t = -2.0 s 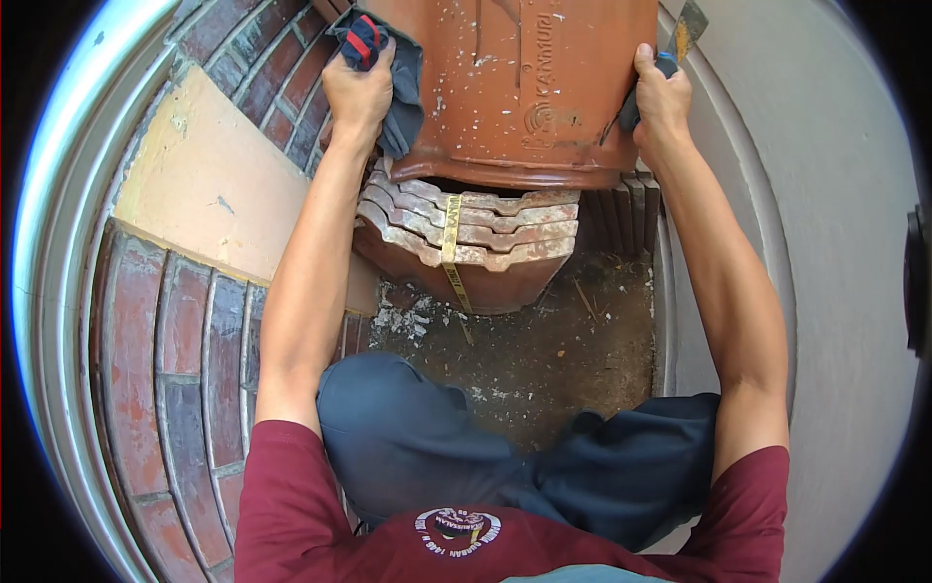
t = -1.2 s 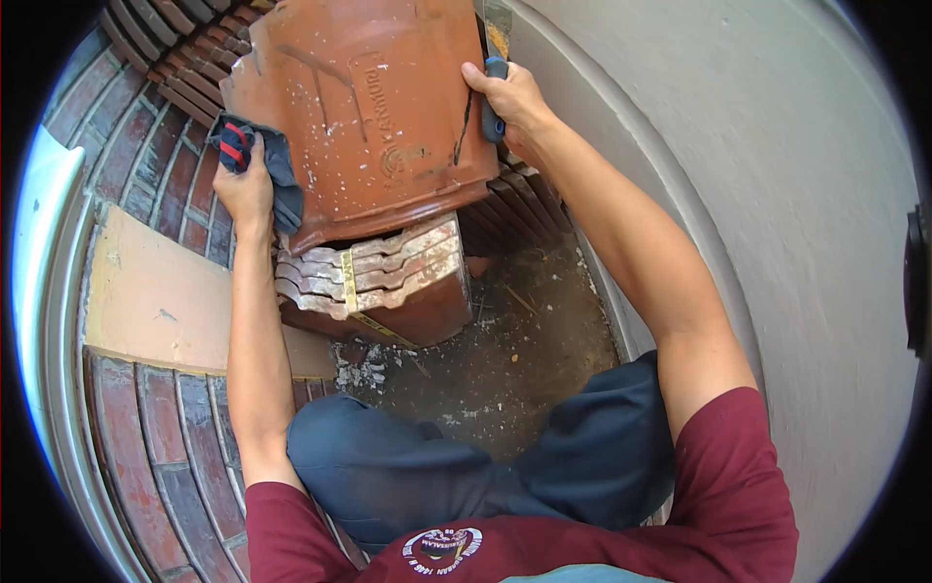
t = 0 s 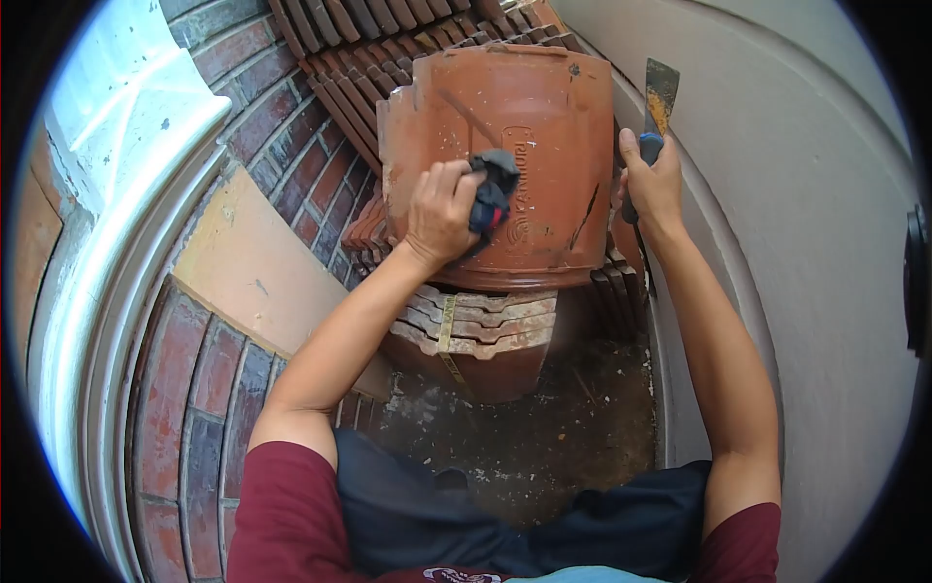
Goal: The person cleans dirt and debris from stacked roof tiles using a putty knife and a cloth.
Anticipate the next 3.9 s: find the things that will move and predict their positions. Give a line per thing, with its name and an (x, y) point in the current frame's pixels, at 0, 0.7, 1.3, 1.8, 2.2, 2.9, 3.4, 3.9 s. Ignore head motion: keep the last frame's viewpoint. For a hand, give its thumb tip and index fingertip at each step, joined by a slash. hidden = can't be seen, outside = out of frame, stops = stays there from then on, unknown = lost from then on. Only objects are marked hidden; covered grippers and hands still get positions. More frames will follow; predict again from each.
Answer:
single terracotta roof tile: (502, 163) (491, 169) (498, 170) (494, 173) (487, 176) (493, 168) (497, 166) (492, 190)
grey cloth with red stripes: (491, 189) (423, 131) (419, 151) (418, 156) (416, 161) (414, 106) (411, 113) (423, 142)
blue-handled putty knife: (654, 131) (592, 123) (454, 104) (422, 96) (440, 87) (586, 90) (611, 98) (610, 132)
left hand: (479, 193)/(475, 164) (413, 100)/(406, 85) (402, 109)/(399, 103) (400, 112)/(398, 105) (386, 119)/(391, 123) (398, 84)/(382, 80) (391, 88)/(371, 92) (384, 106)/(374, 99)
right hand: (620, 130)/(636, 147) (575, 150)/(592, 148) (459, 128)/(477, 126) (436, 114)/(447, 112) (443, 105)/(461, 108) (577, 107)/(582, 114) (583, 120)/(610, 113) (564, 168)/(601, 148)

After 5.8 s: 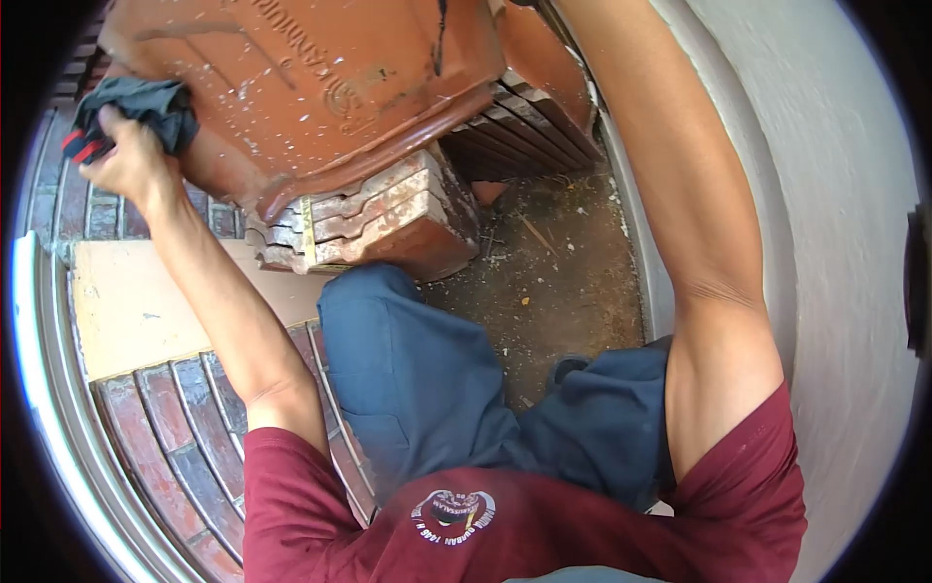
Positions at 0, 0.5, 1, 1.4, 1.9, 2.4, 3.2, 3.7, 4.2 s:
single terracotta roof tile: hidden (354, 76) (351, 63) (350, 53) outside outside outside outside outside
grey cloth with red stripes: hidden (185, 87) (193, 78) (199, 71) (176, 35) (190, 22) (214, 6) (224, 47) (221, 68)

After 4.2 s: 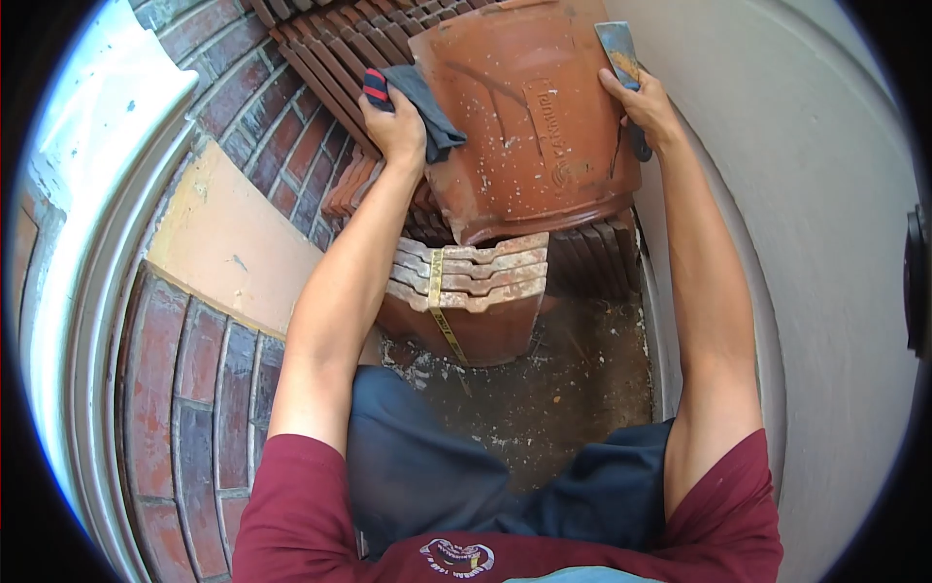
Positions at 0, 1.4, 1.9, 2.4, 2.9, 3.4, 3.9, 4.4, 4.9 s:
single terracotta roof tile: (527, 117) (501, 75) (506, 105) (496, 130) stops
grey cloth with red stripes: (418, 109) (380, 67) (327, 201) (390, 353) (389, 342) (386, 359) (383, 377) (380, 394) (366, 392)
blue-handled putty knife: (626, 73) (619, 49) (624, 50) (374, 261) (376, 283) (386, 360) (392, 361) (547, 229) (582, 362)
tile bundle with yellow strap: (463, 296) (463, 296) (463, 296) (463, 296) (447, 314) (447, 348) (452, 351) (457, 339) (445, 332)
left hand: (392, 82)/(379, 82) (338, 51)/(329, 50) (291, 143)/(300, 147) (392, 344)/(356, 321) (372, 318)/(372, 316) (378, 366)/(378, 358) (375, 377)/(375, 368) (369, 377)/(367, 363) (348, 376)/(334, 363)
right hand: (594, 70)/(604, 75) (587, 44)/(599, 44) (593, 50)/(612, 40) (403, 283)/(419, 236) (409, 307)/(440, 266) (415, 378)/(420, 310) (421, 365)/(422, 313) (552, 252)/(575, 243) (593, 381)/(604, 363)

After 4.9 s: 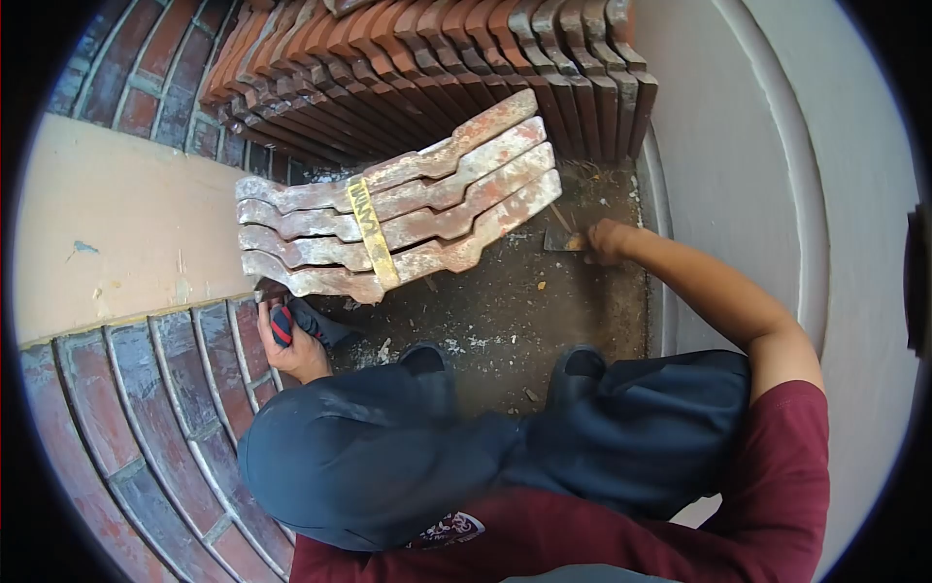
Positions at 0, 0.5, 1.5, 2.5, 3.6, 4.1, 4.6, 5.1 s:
grey cloth with red stripes: (309, 324) (344, 334) (263, 371) (274, 384) (289, 405) stops
blue-handled putty knife: (572, 242) (583, 262) stops
tile bundle with yellow strap: (393, 219) (397, 215) (381, 320) (386, 312) (382, 324) (380, 328) (381, 328) (387, 320)
long curved tile fragment: (450, 178) (450, 178) (450, 178) (456, 199) (471, 171) (301, 199) (282, 195) (304, 191)
left hand: (282, 311)/(262, 298) (336, 313)/(307, 290) (270, 348)/(266, 313) (289, 365)/(273, 329) (310, 390)/(283, 351) (313, 387)/(284, 353) (319, 388)/(289, 358) (308, 394)/(285, 354)
right hand: (585, 264)/(594, 240) (549, 108)/(506, 117) (501, 402)/(508, 349) (501, 190)/(486, 180) (522, 190)/(513, 170) (356, 198)/(357, 185) (312, 194)/(303, 174) (542, 196)/(543, 184)

